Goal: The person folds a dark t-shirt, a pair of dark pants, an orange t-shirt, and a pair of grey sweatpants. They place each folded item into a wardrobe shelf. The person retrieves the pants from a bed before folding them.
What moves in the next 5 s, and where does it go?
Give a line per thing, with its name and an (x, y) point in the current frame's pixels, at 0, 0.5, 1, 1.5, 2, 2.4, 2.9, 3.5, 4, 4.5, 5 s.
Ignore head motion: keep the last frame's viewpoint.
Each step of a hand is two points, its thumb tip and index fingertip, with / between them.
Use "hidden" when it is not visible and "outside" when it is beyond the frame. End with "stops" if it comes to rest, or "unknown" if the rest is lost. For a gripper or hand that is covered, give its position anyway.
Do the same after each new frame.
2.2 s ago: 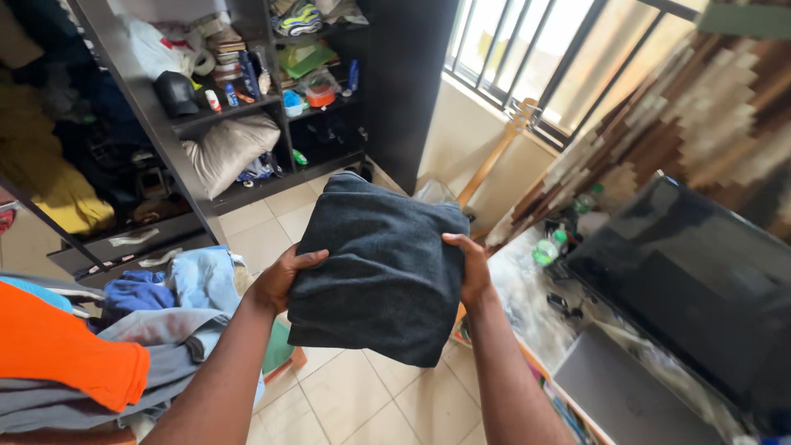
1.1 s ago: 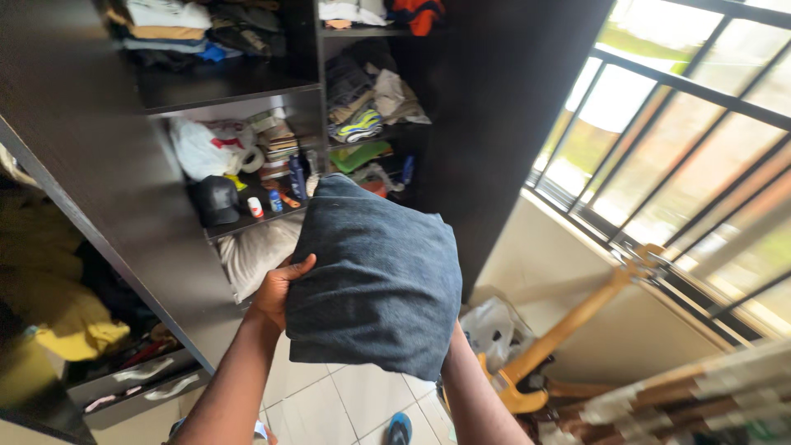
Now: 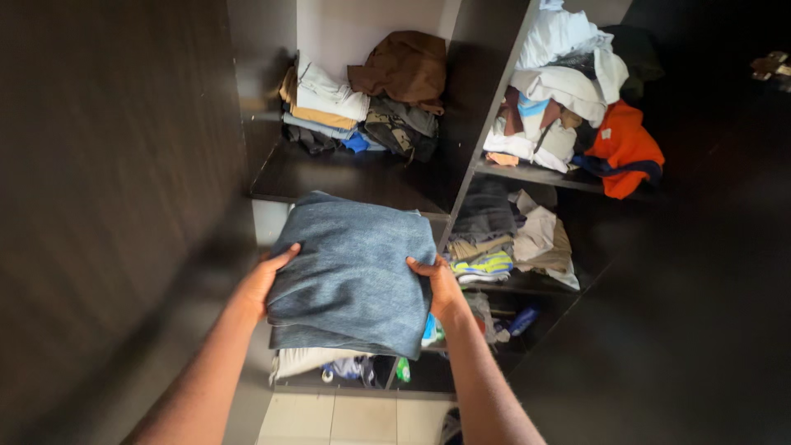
folded dark denim pants: (352, 274) (372, 170) (375, 167) (390, 172) (390, 191) stops
left hand: (298, 249)/(306, 256) (336, 160)/(324, 151) (362, 175)/(359, 167) (367, 193)/(361, 174) (324, 324)/(321, 292) outside/(223, 422) outside outside outside outside outside
right hand: (408, 262)/(408, 254) (434, 157)/(443, 136) (392, 181)/(394, 172) (405, 217)/(409, 194) (378, 332)/(372, 321) (304, 440)/(298, 431) outside outside outside outside outside

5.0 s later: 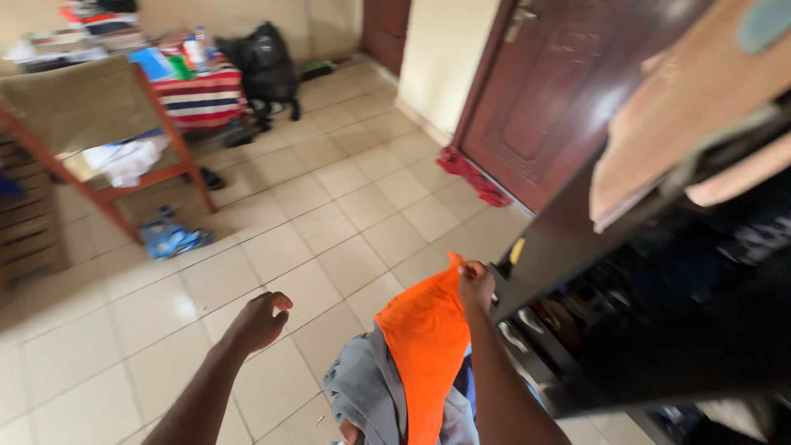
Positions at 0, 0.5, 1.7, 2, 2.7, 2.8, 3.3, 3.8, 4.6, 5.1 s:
orange t-shirt: (426, 340) (452, 365) outside outside outside outside outside outside outside outside
left hand: (285, 313)/(288, 307) (343, 293)/(348, 292) outside outside outside outside outside outside outside outside
right hand: (460, 266)/(462, 265) (566, 309)/(561, 314) outside outside outside outside outside outside outside outside

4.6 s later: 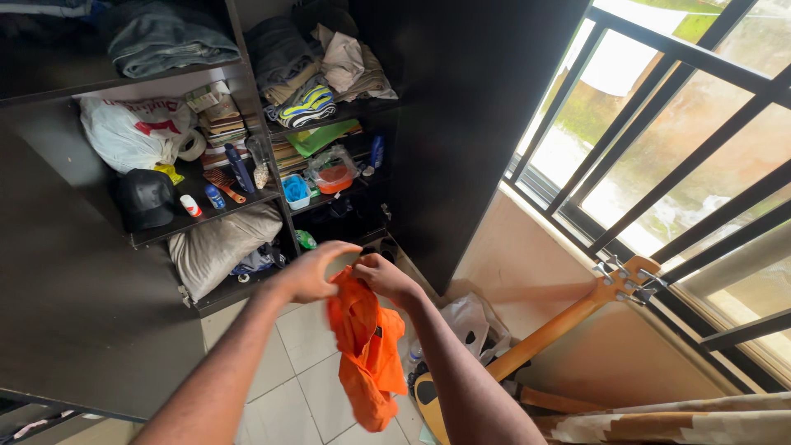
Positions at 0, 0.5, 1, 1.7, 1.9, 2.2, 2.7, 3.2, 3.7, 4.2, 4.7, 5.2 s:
orange t-shirt: (367, 346) (317, 326) (334, 289) (302, 303) (311, 305) (322, 315) (330, 302) (347, 291) (358, 316) (334, 315) (339, 327) (357, 336)
left hand: (334, 287)/(358, 248) (349, 263)/(348, 262) (292, 245)/(293, 242) (262, 230)/(262, 226) (276, 268)/(265, 250) (219, 291)/(219, 286) (248, 290)/(239, 287) (218, 267)/(240, 252) (247, 248)/(268, 257) (330, 258)/(339, 254) (321, 271)/(340, 279) (341, 304)/(335, 289)
right hand: (352, 271)/(349, 280) (352, 290)/(367, 264) (387, 260)/(383, 268) (413, 278)/(408, 272) (427, 260)/(423, 257) (426, 249)/(425, 246) (450, 230)/(452, 235) (495, 228)/(479, 225) (472, 233)/(456, 244) (337, 253)/(331, 247) (335, 303)/(323, 261) (369, 284)/(335, 270)

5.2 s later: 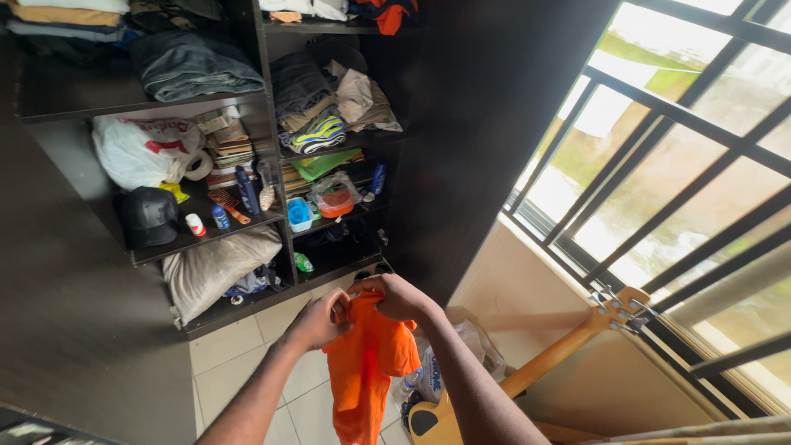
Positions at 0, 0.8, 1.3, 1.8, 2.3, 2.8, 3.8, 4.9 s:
orange t-shirt: (367, 358) (417, 321) (398, 354) (351, 325) (336, 307) (334, 318) (343, 301) (312, 320)
left hand: (349, 326)/(344, 311) (402, 333)/(389, 276) (358, 337)/(358, 314) (310, 285)/(305, 275) (294, 270)/(306, 271) (308, 244)/(317, 249) (316, 286)/(322, 277) (289, 281)/(262, 254)
right hand: (381, 306)/(348, 292) (431, 294)/(398, 280) (445, 286)/(432, 276) (435, 285)/(429, 286) (446, 256)/(432, 253) (361, 247)/(341, 245) (382, 233)/(371, 221) (345, 285)/(356, 244)

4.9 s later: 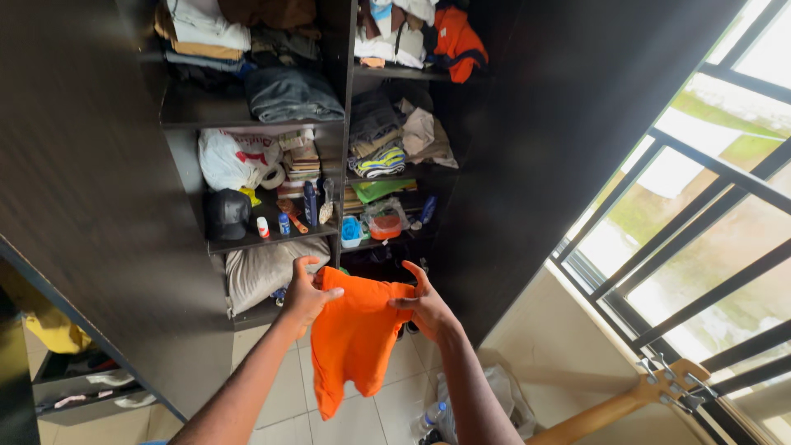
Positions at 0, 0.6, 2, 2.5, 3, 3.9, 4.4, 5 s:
orange t-shirt: (356, 331) (351, 352) (382, 295) (403, 316) (402, 316) (397, 278) (388, 220) (396, 133)
left hand: (339, 293)/(318, 266) (333, 302)/(345, 292) (334, 275)/(368, 265) (350, 290)/(381, 285) (358, 277)/(338, 283) (334, 297)/(336, 300) (339, 227)/(345, 231) (315, 203)/(318, 206)
right hand: (391, 302)/(403, 265) (376, 328)/(384, 307) (425, 271)/(417, 268) (447, 300)/(423, 301) (430, 317)/(419, 303) (418, 292)/(400, 289) (418, 249)/(404, 240) (415, 165)/(408, 155)

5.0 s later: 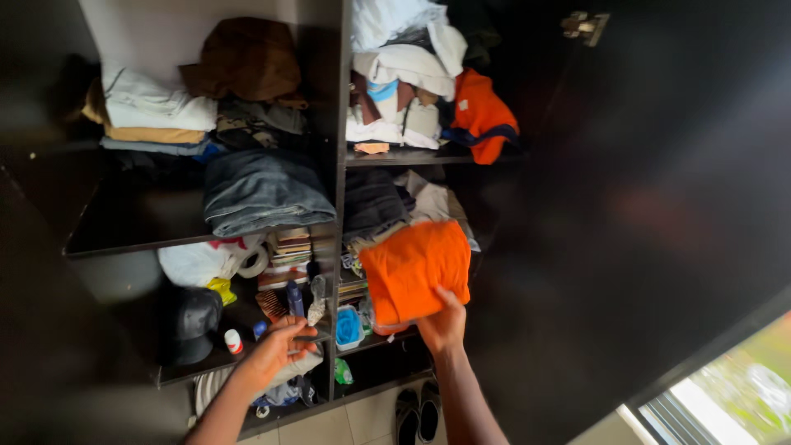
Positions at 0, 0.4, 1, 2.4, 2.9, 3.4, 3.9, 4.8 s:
orange t-shirt: (415, 272) (385, 202) (383, 210) (372, 226) (372, 226) hidden hidden hidden
left hand: (302, 323)/(305, 325) (266, 306)/(269, 307) (286, 314)/(290, 315) outside outside outside unknown
right hand: (438, 287)/(429, 267) (398, 218)/(396, 208) (395, 237)/(399, 230) (387, 441)/(388, 426) outside outside outside unknown

